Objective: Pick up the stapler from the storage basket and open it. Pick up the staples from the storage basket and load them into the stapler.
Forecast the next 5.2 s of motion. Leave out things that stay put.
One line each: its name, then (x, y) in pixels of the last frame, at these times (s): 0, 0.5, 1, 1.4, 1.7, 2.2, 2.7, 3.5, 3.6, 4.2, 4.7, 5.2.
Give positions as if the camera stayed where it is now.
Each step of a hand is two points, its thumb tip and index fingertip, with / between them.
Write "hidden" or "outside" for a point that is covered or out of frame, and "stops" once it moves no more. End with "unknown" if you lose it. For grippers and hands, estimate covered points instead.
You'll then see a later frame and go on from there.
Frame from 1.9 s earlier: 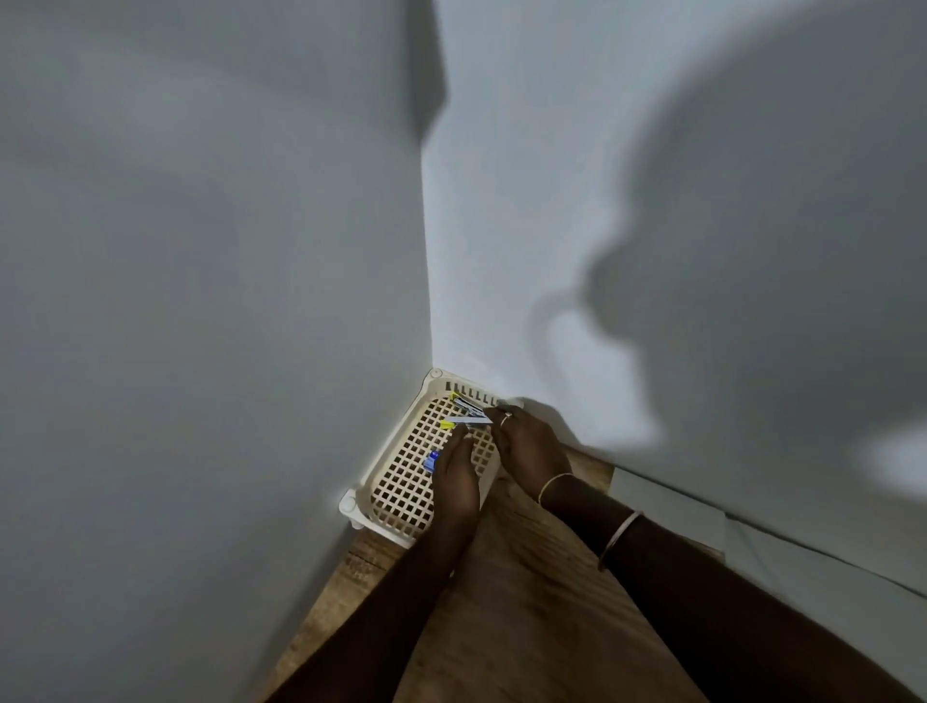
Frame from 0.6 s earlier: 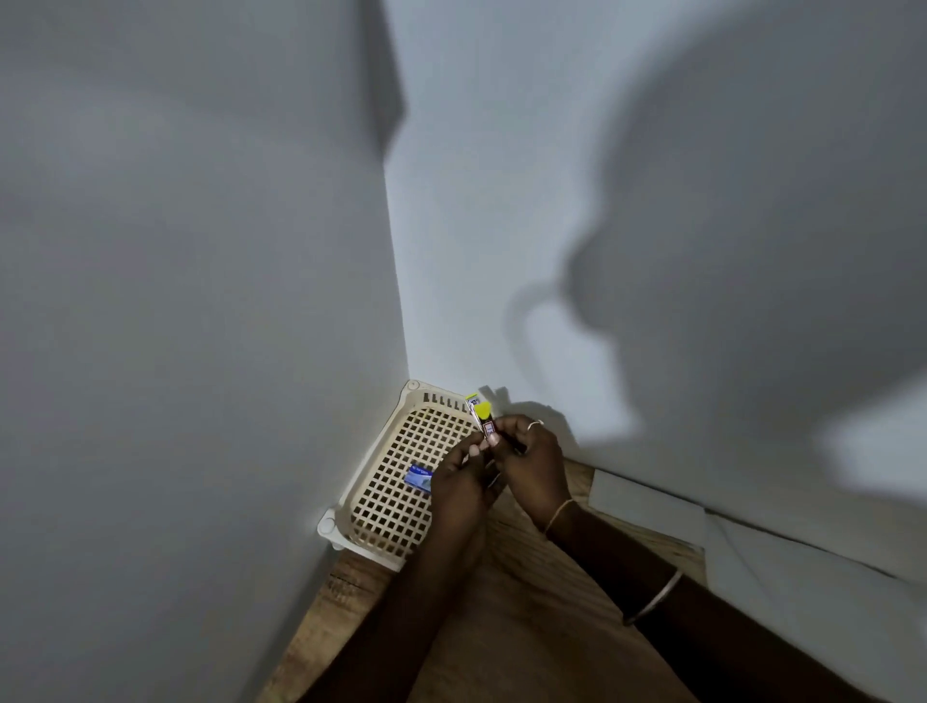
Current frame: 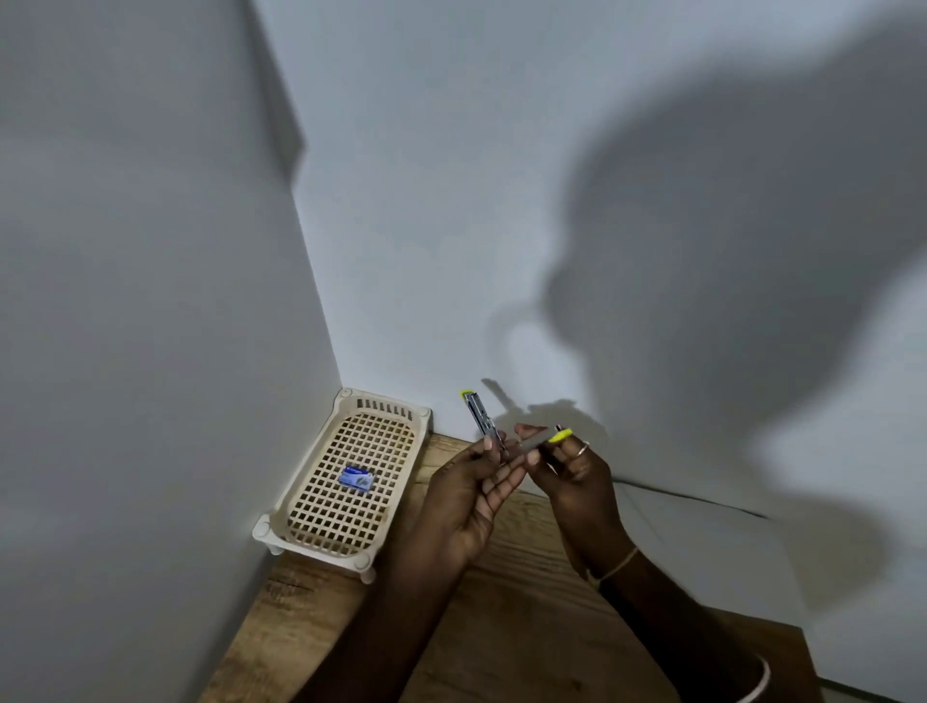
metal stapler with yellow tips: (505, 442) (584, 464) (608, 472) (608, 477) (607, 482) (602, 485) (604, 493) (659, 646) (652, 669) (610, 702) stops
left hand: (502, 453)/(509, 442) (574, 483)/(579, 459) (594, 508)/(611, 492) (597, 522)/(615, 494) (592, 526)/(606, 502) (577, 505)/(587, 484) (578, 505)/(582, 478) (591, 616)/(579, 598) (585, 639)/(570, 621) (549, 686)/(543, 653) (539, 686)/(540, 653) (541, 679)/(532, 614)
right hand: (527, 457)/(522, 437) (605, 433)/(591, 420) (599, 459)/(565, 420) (594, 460)/(583, 447) (596, 476)/(601, 471) (592, 484)/(572, 443) (597, 502)/(600, 472) (646, 628)/(653, 582) (641, 651)/(647, 607) (612, 699)/(608, 654) (606, 696)/(606, 650) (623, 666)/(614, 635)

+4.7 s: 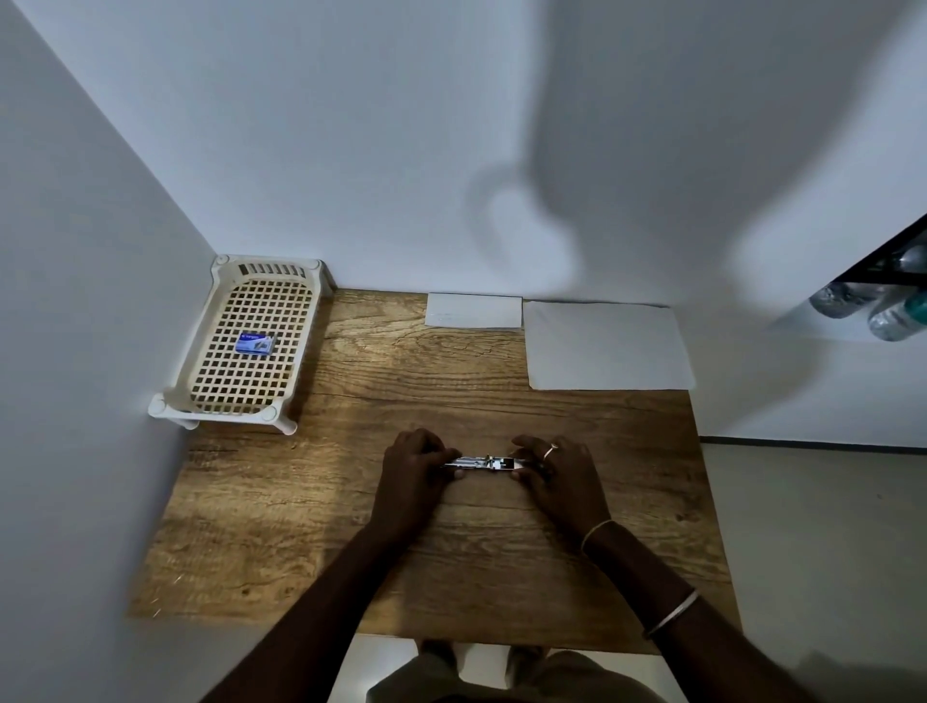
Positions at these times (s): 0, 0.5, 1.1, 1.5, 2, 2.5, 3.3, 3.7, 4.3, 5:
small blue staple box: (255, 344) (255, 344) (255, 344) (255, 344) (259, 336) (347, 320) (445, 365) (458, 378) (447, 391) (445, 401)
left hand: (458, 478)/(456, 454) (455, 472)/(443, 425) (217, 343)/(238, 339) (220, 352)/(218, 333) (233, 346)/(224, 322) (337, 327)/(321, 309) (444, 368)/(431, 362) (456, 383)/(440, 371) (440, 397)/(434, 393) (434, 405)/(431, 401)
right hand: (516, 473)/(515, 439) (521, 445)/(517, 426) (335, 361)/(338, 356) (259, 352)/(262, 336) (267, 341)/(274, 316) (357, 333)/(368, 292) (486, 387)/(488, 360) (496, 398)/(494, 381) (491, 407)/(482, 404) (483, 412)/(479, 421)

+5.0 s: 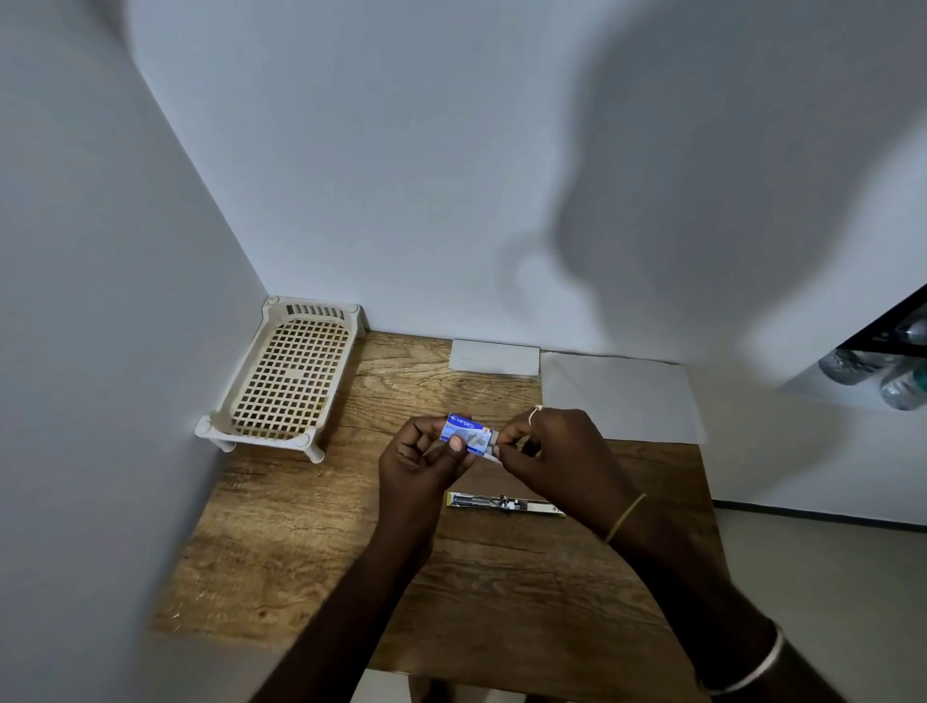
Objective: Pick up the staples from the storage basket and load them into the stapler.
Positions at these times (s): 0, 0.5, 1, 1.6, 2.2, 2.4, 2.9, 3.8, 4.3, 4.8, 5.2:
small blue staple box: (468, 435) (464, 438) (460, 441) (460, 437) (460, 442) (460, 444) (461, 447) (457, 463) (438, 473) (408, 484) (387, 513)
strip of metal staples: hidden hidden (487, 449) hidden hidden hidden (493, 465) (484, 472) (465, 477) (439, 472) (415, 487)
left hand: (459, 437)/(455, 434) (456, 438)/(456, 435) (450, 441)/(453, 439) (450, 436)/(453, 434) (455, 441)/(455, 441) (453, 444)/(453, 443) (457, 447)/(453, 450) (452, 469)/(448, 465) (435, 479)/(424, 459) (412, 496)/(397, 479) (406, 521)/(381, 502)
right hand: (503, 446)/(499, 454) (496, 447)/(497, 452) (501, 444)/(500, 443) (492, 445)/(485, 437) (491, 459)/(492, 459) (488, 467)/(494, 463) (498, 469)/(507, 465) (484, 468)/(498, 450) (456, 473)/(474, 455) (446, 481)/(449, 477) (422, 493)/(426, 491)

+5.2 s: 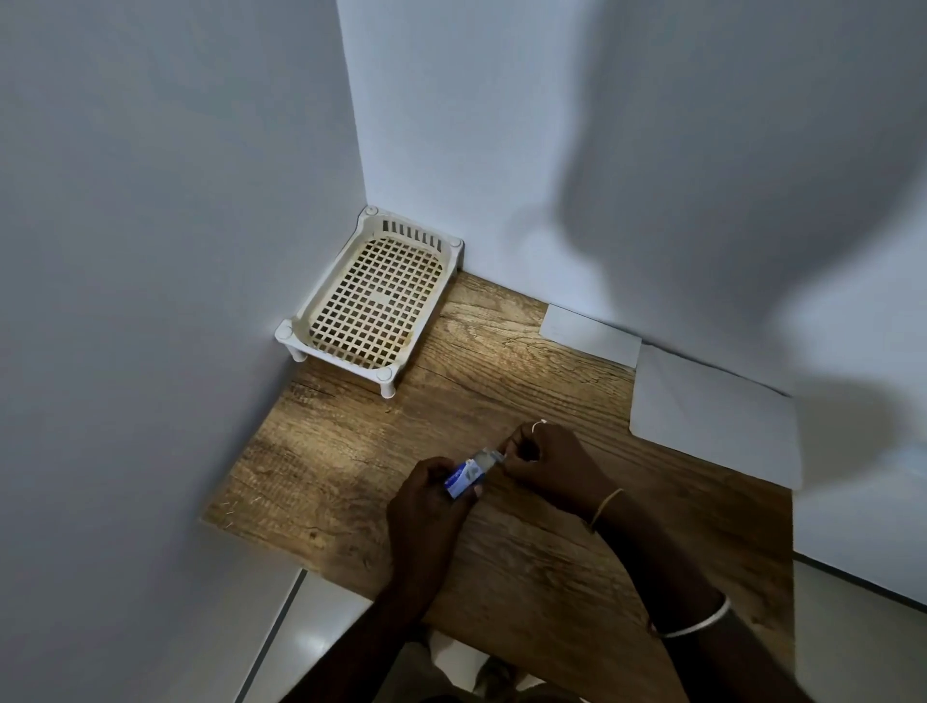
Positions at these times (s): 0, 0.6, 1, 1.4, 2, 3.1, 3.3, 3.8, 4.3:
metal stapler with yellow tips: (564, 491) (564, 491) (564, 491) (564, 491) (564, 491) (533, 484) (542, 486) (550, 489) (541, 487)
strip of metal staples: (497, 457) (509, 447) (544, 455) (559, 465) (550, 475) (543, 481) (544, 482) (551, 485) hidden
left hand: (480, 489)/(458, 463) (495, 498)/(458, 468) (529, 469)/(537, 429) (554, 468)/(553, 453) (555, 475)/(557, 468) (532, 485)/(541, 470) (530, 484)/(539, 468) (538, 485)/(548, 468) (529, 490)/(536, 466)
right hand: (503, 465)/(509, 465) (517, 455)/(521, 452) (556, 461)/(559, 470) (569, 464)/(568, 460) (551, 479)/(551, 468) (543, 487)/(547, 470) (550, 492)/(557, 463) (559, 496)/(566, 468) (561, 505)/(568, 490)

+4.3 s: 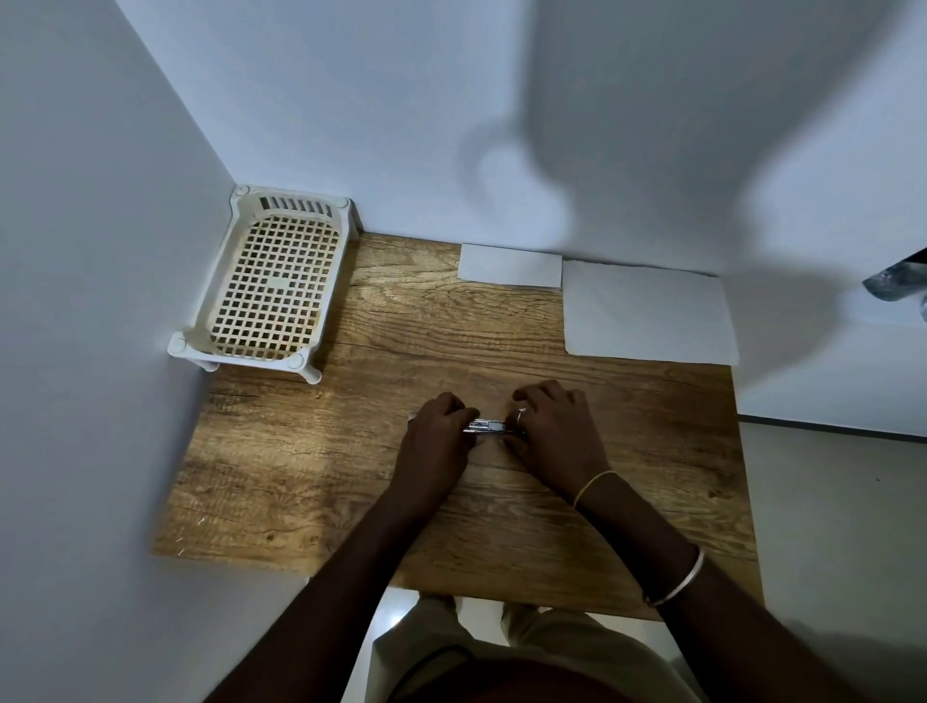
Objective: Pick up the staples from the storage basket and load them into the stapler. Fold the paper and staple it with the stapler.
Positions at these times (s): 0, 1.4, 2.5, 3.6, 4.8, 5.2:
metal stapler with yellow tips: (498, 428) (495, 427) (523, 391) (551, 434) (560, 431) (562, 434)
left hand: (475, 436)/(477, 411) (471, 433)/(475, 415) (507, 394)/(505, 382) (533, 455)/(528, 404) (565, 452)/(535, 392) (512, 341)/(510, 314)
right hand: (508, 441)/(513, 425) (507, 432)/(508, 420) (530, 403)/(534, 385) (542, 443)/(536, 417) (556, 438)/(550, 400) (537, 347)/(537, 323)

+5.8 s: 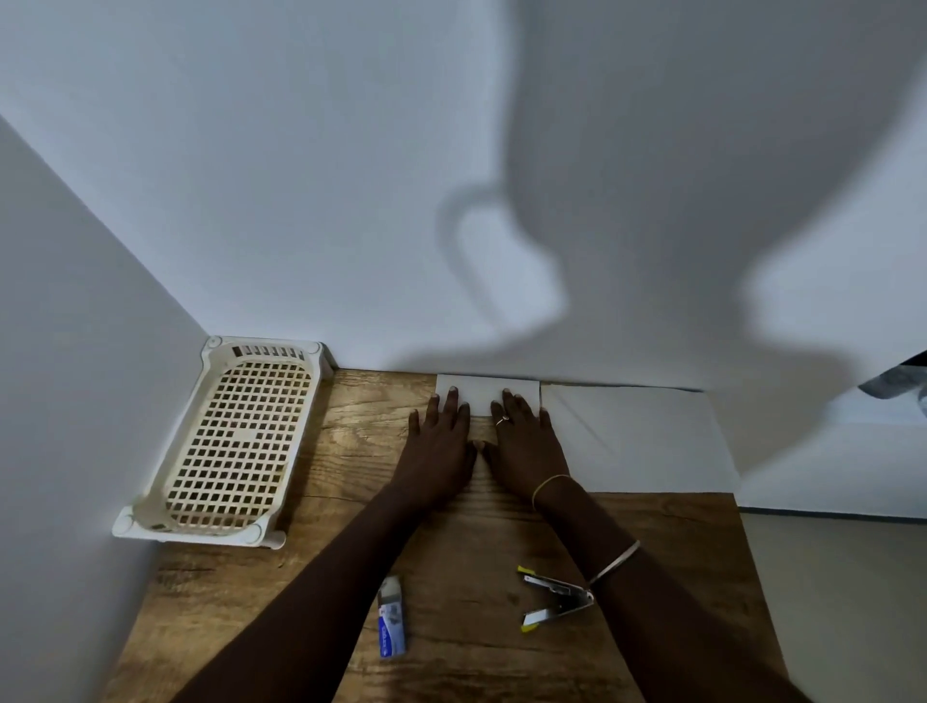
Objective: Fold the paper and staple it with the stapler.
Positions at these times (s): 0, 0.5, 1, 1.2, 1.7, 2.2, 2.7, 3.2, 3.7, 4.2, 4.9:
metal stapler with yellow tips: (558, 597) (558, 597) (558, 597) (558, 597) (558, 597) (558, 597) (558, 597) (541, 607) (542, 570) (507, 552) (501, 529)
folded white paper: (487, 396) (482, 447) (483, 505) (484, 507) (488, 508) (510, 476) (532, 468) (523, 478) (520, 473) (526, 461) (527, 468)
left hand: (476, 442)/(462, 401) (470, 504)/(458, 455) (460, 551)/(451, 498) (421, 526)/(414, 497) (439, 518)/(428, 502) (454, 493)/(447, 478) (468, 485)/(471, 479) (462, 497)/(462, 493) (455, 494)/(457, 484) (456, 480)/(456, 474) (455, 486)/(462, 474)
right hand: (479, 440)/(496, 398) (483, 494)/(490, 453) (493, 533)/(504, 494) (530, 510)/(542, 512) (532, 506)/(537, 510) (565, 480)/(562, 478) (628, 477)/(613, 481) (534, 635)/(531, 567) (530, 578)/(532, 568) (504, 538)/(491, 500) (499, 507)/(477, 503)

